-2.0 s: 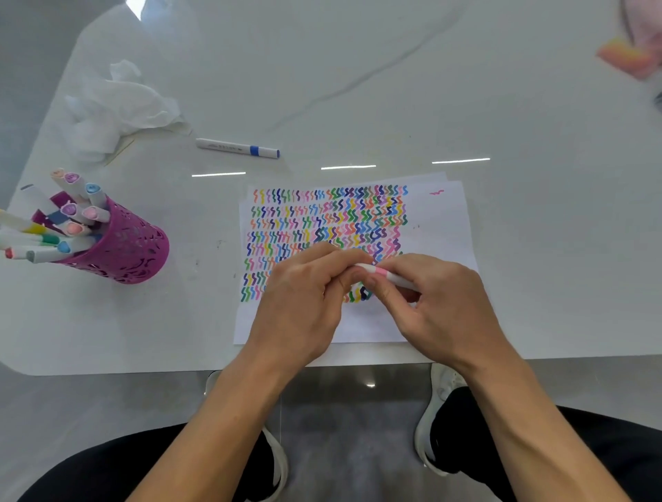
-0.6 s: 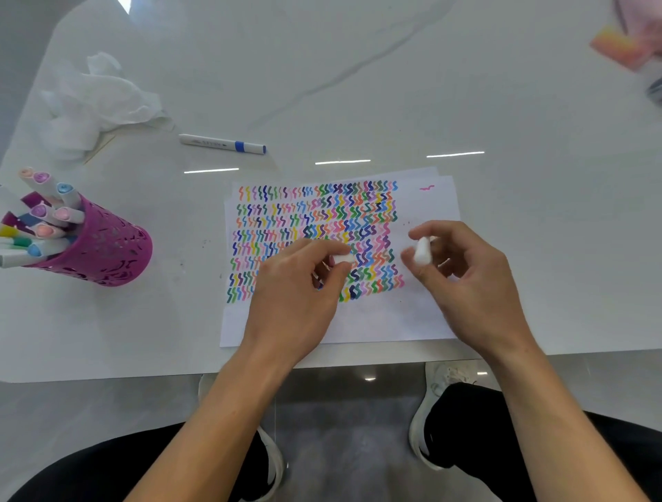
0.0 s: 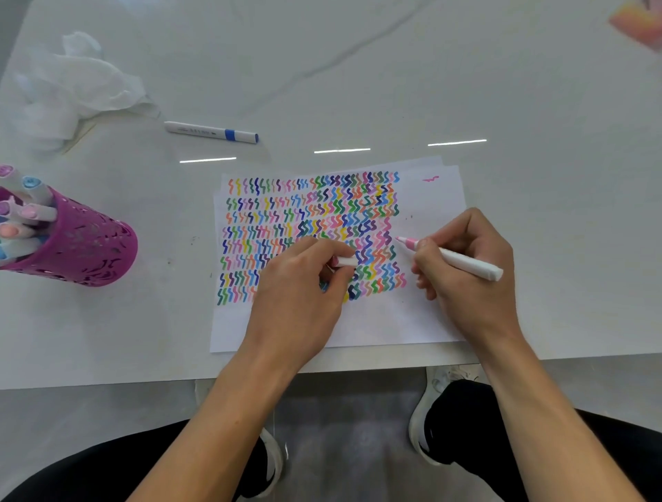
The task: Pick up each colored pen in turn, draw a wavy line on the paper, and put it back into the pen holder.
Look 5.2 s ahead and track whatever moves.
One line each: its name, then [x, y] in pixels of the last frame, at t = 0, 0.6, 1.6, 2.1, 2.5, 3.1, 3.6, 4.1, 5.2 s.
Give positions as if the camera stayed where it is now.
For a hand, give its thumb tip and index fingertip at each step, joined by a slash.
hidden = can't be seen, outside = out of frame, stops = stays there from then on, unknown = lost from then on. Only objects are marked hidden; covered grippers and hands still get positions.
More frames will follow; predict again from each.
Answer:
white marker with pink band: [453, 259] [468, 285] [461, 286] [473, 264] [470, 257] [420, 261] [411, 256] [410, 253] [130, 226]
pink marker's white cap: [344, 262] [341, 258] [342, 259] [340, 261] [335, 254] [350, 257] [348, 259] [345, 255] [84, 208]
left hand: [351, 264]/[352, 250] [347, 259]/[348, 248] [349, 259]/[346, 246] [347, 260]/[346, 247] [339, 254]/[345, 233] [339, 259]/[358, 249] [336, 260]/[358, 248] [340, 255]/[356, 245] [84, 208]/[65, 172]
right hand: [417, 238]/[434, 248] [422, 259]/[448, 270] [417, 264]/[440, 276] [435, 239]/[447, 230] [445, 233]/[443, 219] [395, 251]/[395, 251] [390, 249]/[388, 250] [388, 249]/[384, 247] [393, 230]/[385, 254]

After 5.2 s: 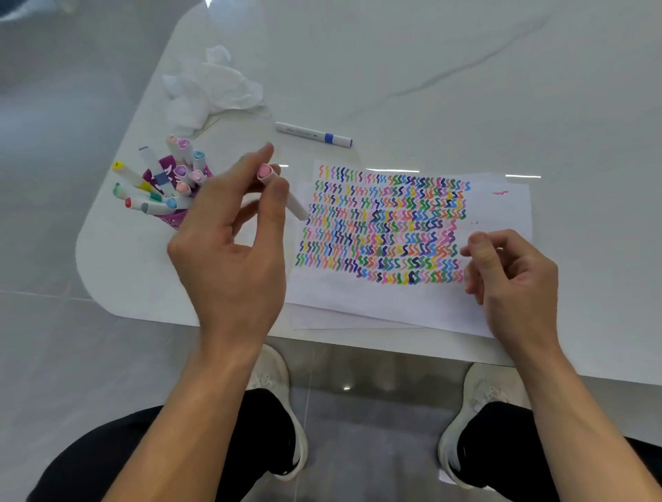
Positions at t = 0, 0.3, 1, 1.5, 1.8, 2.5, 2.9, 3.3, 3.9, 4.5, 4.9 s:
white marker with pink band: [284, 194] [212, 166] [126, 157] [180, 175] stops
white marker with blue band: [313, 135] [313, 135] [313, 135] [313, 135] [313, 135] [313, 135] [313, 135] [313, 135] [311, 143] [380, 181] [422, 215]
pink marker's white cap: [267, 174] [200, 155] [95, 144] hidden hidden hidden hidden hidden hidden hidden hidden
blue marker's white cap: [343, 142] [343, 142] [343, 142] [343, 142] [343, 142] [343, 142] [343, 142] [343, 142] [343, 152] [384, 180] [427, 214]
left hand: [270, 174]/[261, 146] [199, 164]/[184, 126] [89, 149]/[75, 117] [173, 178]/[168, 145] [180, 187]/[169, 152] [315, 202]/[315, 174] [328, 183]/[332, 164] [329, 156]/[335, 140] [333, 147]/[336, 141] [368, 173]/[371, 168] [411, 220]/[425, 185]
right hand: [478, 232]/[465, 254] [463, 242]/[453, 260] [453, 248]/[447, 260] [450, 244]/[448, 253] [450, 244]/[448, 255] [474, 234]/[455, 249] [473, 234]/[455, 252] [447, 237]/[439, 248] [447, 236]/[440, 251] [452, 235]/[445, 253] [428, 252]/[435, 230]

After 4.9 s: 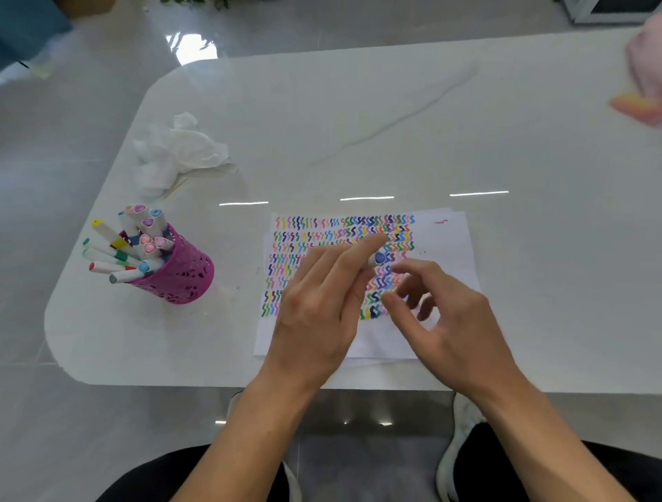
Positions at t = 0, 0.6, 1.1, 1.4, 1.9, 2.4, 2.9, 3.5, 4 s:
white marker with blue band: [374, 260] [411, 295] [422, 307] [430, 310] [439, 311] [438, 307] [439, 313] [450, 298] [450, 299]
blue marker's white cap: [378, 259] [384, 293] [395, 302] [406, 303] [415, 301] [410, 296] [412, 303] [393, 283] [379, 281]
left hand: [363, 266]/[371, 234] [393, 296]/[396, 287] [387, 303]/[400, 292] [392, 304]/[408, 293] [396, 299]/[413, 291] [404, 290]/[418, 287] [402, 297]/[414, 292] [392, 282]/[399, 273] [385, 282]/[389, 270]
right hand: [384, 293]/[389, 271] [406, 302]/[409, 287] [403, 306]/[412, 308] [414, 306]/[433, 318] [417, 302]/[453, 323] [418, 302]/[437, 315] [412, 308]/[451, 324] [439, 294]/[441, 285] [436, 296]/[442, 275]

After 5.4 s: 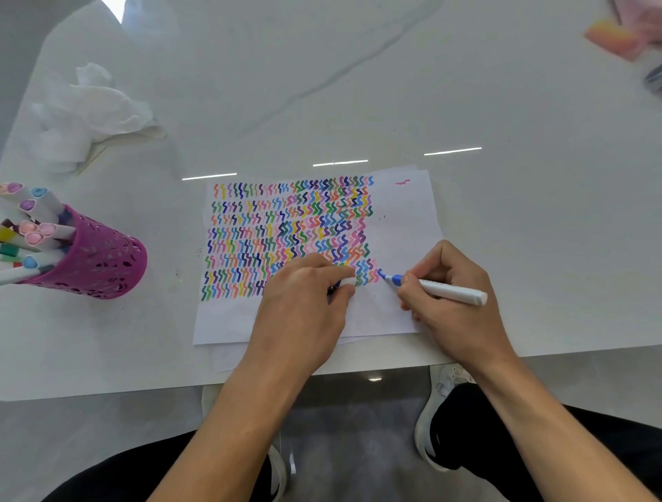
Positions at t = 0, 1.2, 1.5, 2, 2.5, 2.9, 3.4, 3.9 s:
white marker with blue band: [437, 289] [413, 251] [395, 255] [398, 251] [397, 251] [344, 245] [67, 227] outside
blue marker's white cap: [346, 282] [329, 267] [333, 272] [340, 272] [337, 271] [297, 257] [31, 216] outside
left hand: [351, 276]/[350, 259] [330, 268]/[342, 261] [334, 274]/[347, 261] [337, 274]/[350, 264] [339, 271]/[353, 260] [308, 267]/[306, 246] [54, 220]/[14, 179] outside
right hand: [404, 277]/[413, 281] [399, 240]/[378, 243] [379, 247]/[365, 252] [381, 245]/[375, 252] [374, 247]/[366, 253] [375, 244]/[376, 240] [351, 266]/[357, 266] [352, 265]/[356, 264]

